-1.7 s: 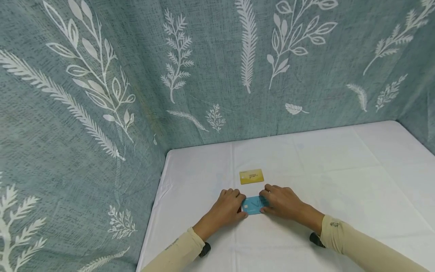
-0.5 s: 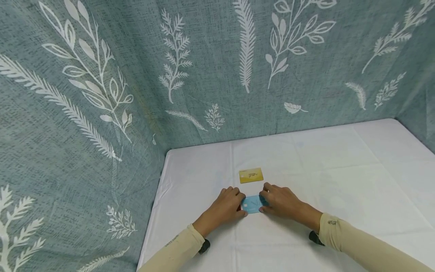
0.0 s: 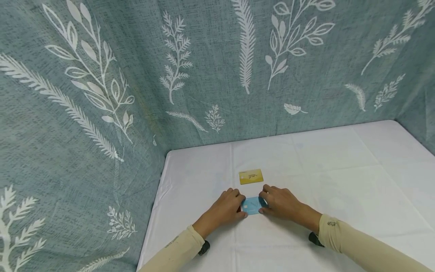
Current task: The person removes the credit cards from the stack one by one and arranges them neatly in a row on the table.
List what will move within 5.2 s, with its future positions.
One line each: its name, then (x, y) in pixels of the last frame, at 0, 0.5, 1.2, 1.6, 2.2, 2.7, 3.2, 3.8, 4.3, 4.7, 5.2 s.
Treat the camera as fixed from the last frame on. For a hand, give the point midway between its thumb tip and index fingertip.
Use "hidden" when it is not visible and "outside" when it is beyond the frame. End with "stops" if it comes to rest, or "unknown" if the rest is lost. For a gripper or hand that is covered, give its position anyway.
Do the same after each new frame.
left hand: (236, 205) (237, 205) (237, 205) (237, 204) (237, 204) (237, 203) (234, 196) (232, 187) (230, 181) (231, 180) (233, 179)
right hand: (250, 202) (250, 203) (250, 203) (250, 202) (250, 202) (251, 194) (252, 185) (249, 179) stops

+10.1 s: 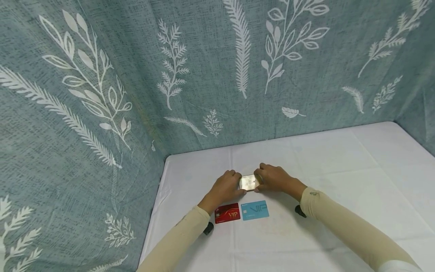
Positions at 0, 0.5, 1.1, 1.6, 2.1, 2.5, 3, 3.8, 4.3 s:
gold VIP card: (251, 182) (252, 183) (254, 184) (255, 185) (257, 187) (258, 189) (260, 190) (264, 190) (266, 192)
left hand: (234, 183) (236, 185) (237, 185) (239, 186) (240, 188) (242, 189) (243, 190) (247, 190) (248, 192)
right hand: (246, 182) (247, 183) (248, 184) (250, 186) (251, 187) (253, 188) (255, 188) (259, 189) (261, 191)

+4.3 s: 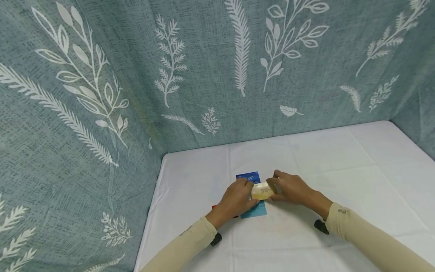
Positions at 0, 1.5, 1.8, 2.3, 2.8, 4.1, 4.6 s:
gold VIP card: (264, 190) (272, 195) (274, 197) (275, 197) (277, 198) (278, 202) (278, 203)
left hand: (246, 191) (254, 194) (255, 196) (256, 198) (258, 198) (259, 201) (260, 201)
right hand: (259, 189) (267, 193) (268, 194) (269, 196) (272, 197) (273, 200) (274, 200)

